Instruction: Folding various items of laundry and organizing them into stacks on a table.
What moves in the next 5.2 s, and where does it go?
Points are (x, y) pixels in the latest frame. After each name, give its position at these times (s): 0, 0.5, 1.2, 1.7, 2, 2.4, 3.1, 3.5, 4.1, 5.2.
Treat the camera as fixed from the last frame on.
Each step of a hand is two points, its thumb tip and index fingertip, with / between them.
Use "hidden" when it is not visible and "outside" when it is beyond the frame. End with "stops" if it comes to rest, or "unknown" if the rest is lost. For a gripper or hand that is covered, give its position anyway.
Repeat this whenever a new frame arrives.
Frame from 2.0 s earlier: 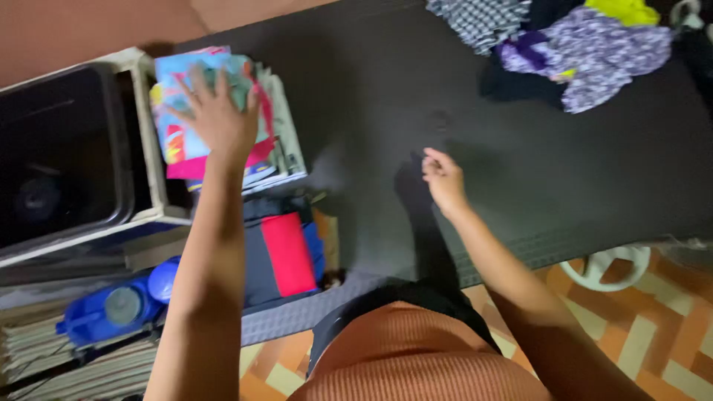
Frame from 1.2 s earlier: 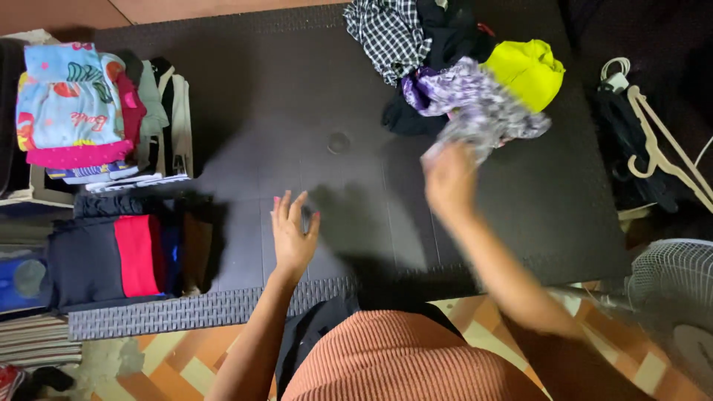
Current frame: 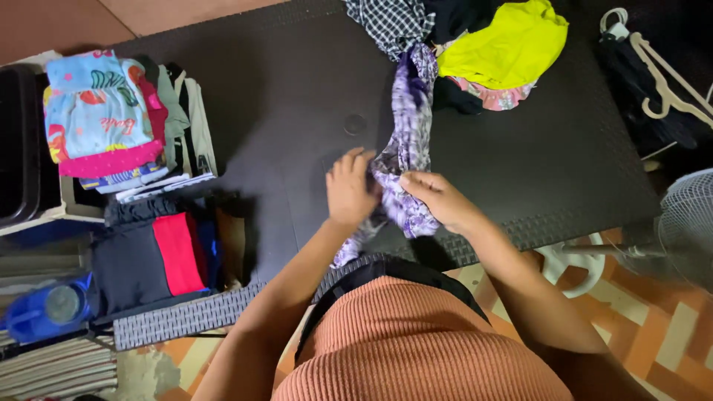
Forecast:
purple and white floral garment: (405, 162) (398, 178) (372, 149) (320, 182) (304, 146) (330, 178) (312, 107) (330, 198) (330, 199) (299, 63)
left hand: (381, 189)/(369, 148) (366, 175)/(355, 142) (373, 134)/(389, 136) (261, 167)/(275, 159) (235, 187)/(251, 172) (251, 188)/(270, 173) (276, 205)/(297, 192) (333, 164)/(358, 153) (354, 164)/(387, 154) (202, 191)/(212, 164)
right hand: (406, 181)/(397, 183) (415, 152)/(403, 152) (376, 181)/(378, 184) (405, 152)/(404, 166) (483, 83)/(469, 90) (418, 138)/(420, 134) (536, 47)/(530, 52) (455, 118)/(450, 102) (417, 159)/(394, 170) unknown

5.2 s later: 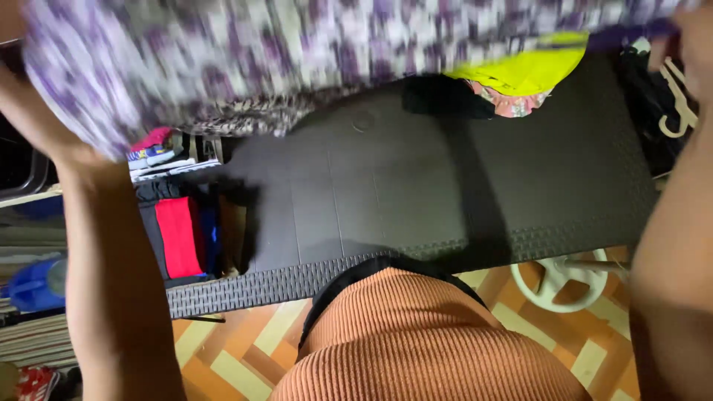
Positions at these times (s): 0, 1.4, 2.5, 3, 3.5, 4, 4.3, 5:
purple and white floral garment: (312, 50) (377, 152) (386, 154) (384, 156) (382, 161) (388, 172) stops
left hand: (207, 175)/(219, 148) (270, 181)/(278, 179) (313, 198)/(298, 175) (288, 142)/(288, 110) (276, 114)/(279, 117) (269, 193)/(272, 185) (262, 206)/(268, 197) (255, 179)/(246, 172)

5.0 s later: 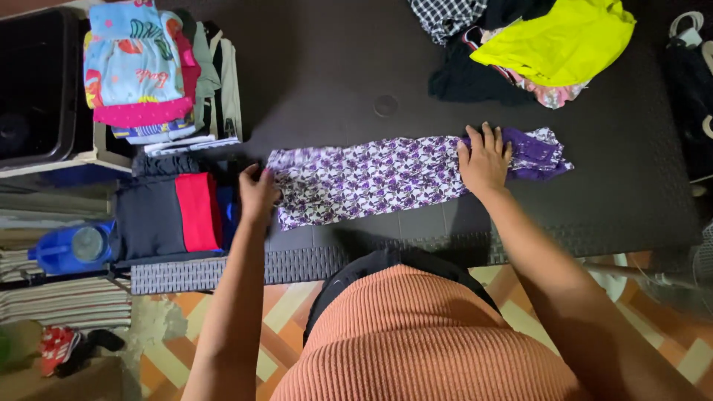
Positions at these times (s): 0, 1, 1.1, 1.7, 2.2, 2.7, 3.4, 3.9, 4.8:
purple and white floral garment: (407, 174) (398, 175) (398, 177) (399, 174) (401, 175) (391, 173) (427, 166) (394, 171) (392, 167)
left hand: (272, 172)/(264, 165) (258, 189)/(249, 179) (255, 193)/(249, 183) (343, 178)/(333, 153) (391, 183)/(382, 153) (374, 143)/(394, 149) (367, 166)/(363, 152) (366, 168)/(367, 158) (370, 178)/(359, 176)
right hand: (460, 144)/(469, 126) (452, 169)/(455, 164) (456, 172)/(459, 167) (415, 161)/(410, 138) (529, 149)/(552, 146) (495, 122)/(490, 122) (496, 153)/(515, 147) (432, 140)/(429, 126) (427, 177)/(437, 182)

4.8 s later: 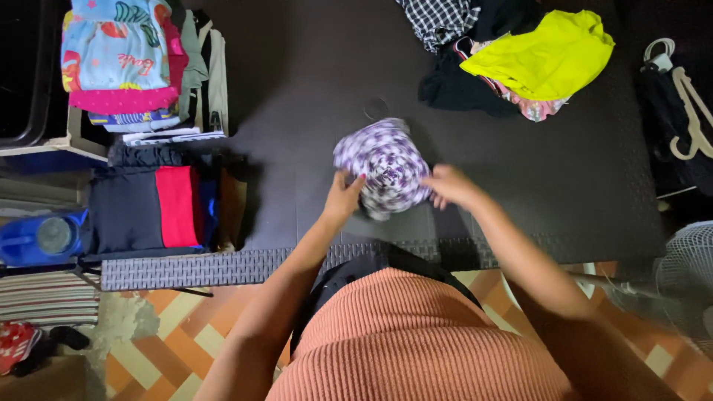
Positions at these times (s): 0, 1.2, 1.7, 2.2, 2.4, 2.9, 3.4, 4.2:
purple and white floral garment: (384, 169) (392, 168) (343, 158) (120, 20) (142, 35) (119, 34) stops
black briefs with striped waistband: (459, 90) (459, 90) (459, 90) (459, 90) (459, 90) (459, 90) (459, 90) (414, 164)
left hand: (361, 179)/(351, 176) (377, 178)/(346, 159) (321, 156)/(326, 156) (102, 34)/(97, 11) (125, 51)/(120, 36) (180, 44)/(155, 7) (245, 72)/(215, 18) (374, 177)/(362, 165)
right hand: (418, 180)/(427, 186) (409, 166)/(428, 151) (361, 141)/(359, 133) (172, 26)/outside (183, 46)/(190, 21) (217, 58)/(226, 24) (380, 133)/(387, 117) (398, 192)/(397, 188)

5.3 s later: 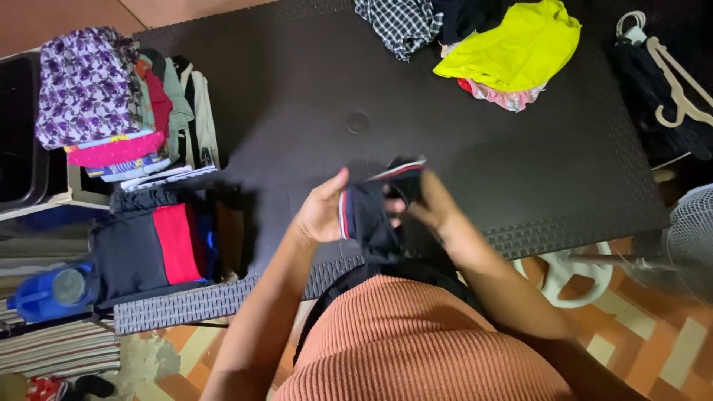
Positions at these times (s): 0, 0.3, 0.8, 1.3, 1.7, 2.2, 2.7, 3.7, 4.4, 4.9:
black briefs with striped waistband: (381, 209) (374, 205) (347, 188) (375, 201) (379, 197) (391, 205) (396, 217) (263, 136) (242, 134) (242, 134)
left hand: (338, 169)/(373, 182) (354, 217)/(351, 215) (296, 150)/(301, 164) (334, 182)/(324, 181) (336, 183)/(338, 156) (368, 227)/(371, 209) (400, 213)/(400, 213) (258, 153)/(260, 126) (248, 145)/(219, 116) (338, 173)/(329, 145)
right hand: (404, 184)/(396, 173) (410, 179)/(417, 181) (408, 183)/(423, 183) (418, 169)/(424, 148) (424, 159)/(415, 150) (437, 217)/(429, 209) (409, 201)/(406, 190) (328, 183)/(334, 165) (468, 142)/(470, 128) (497, 94)/(515, 63)

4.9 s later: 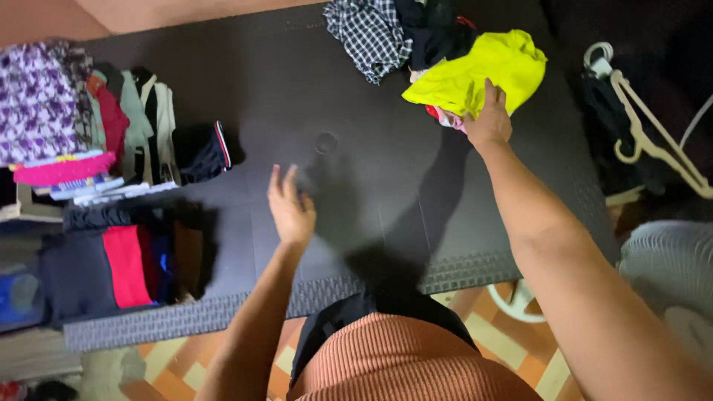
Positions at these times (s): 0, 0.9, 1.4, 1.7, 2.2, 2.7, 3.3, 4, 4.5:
neon yellow shirt: (485, 76) (383, 215) (389, 225) (361, 230) (341, 238) (329, 254) (320, 236) (380, 207) (362, 207)
left hand: (302, 194)/(292, 166) (315, 213)/(332, 213) (342, 225)/(343, 198) (352, 199)/(354, 182) (320, 197)/(349, 187) (332, 203)/(352, 206) (321, 162)/(304, 158) (369, 236)/(358, 231) (281, 196)/(295, 189)
right hand: (469, 116)/(487, 85) (400, 225)/(405, 209) (353, 232)/(363, 228) (401, 196)/(379, 184) (391, 203)/(367, 200) (369, 242)/(365, 232) (423, 182)/(422, 179) (467, 177)/(455, 169) (467, 190)/(454, 189)

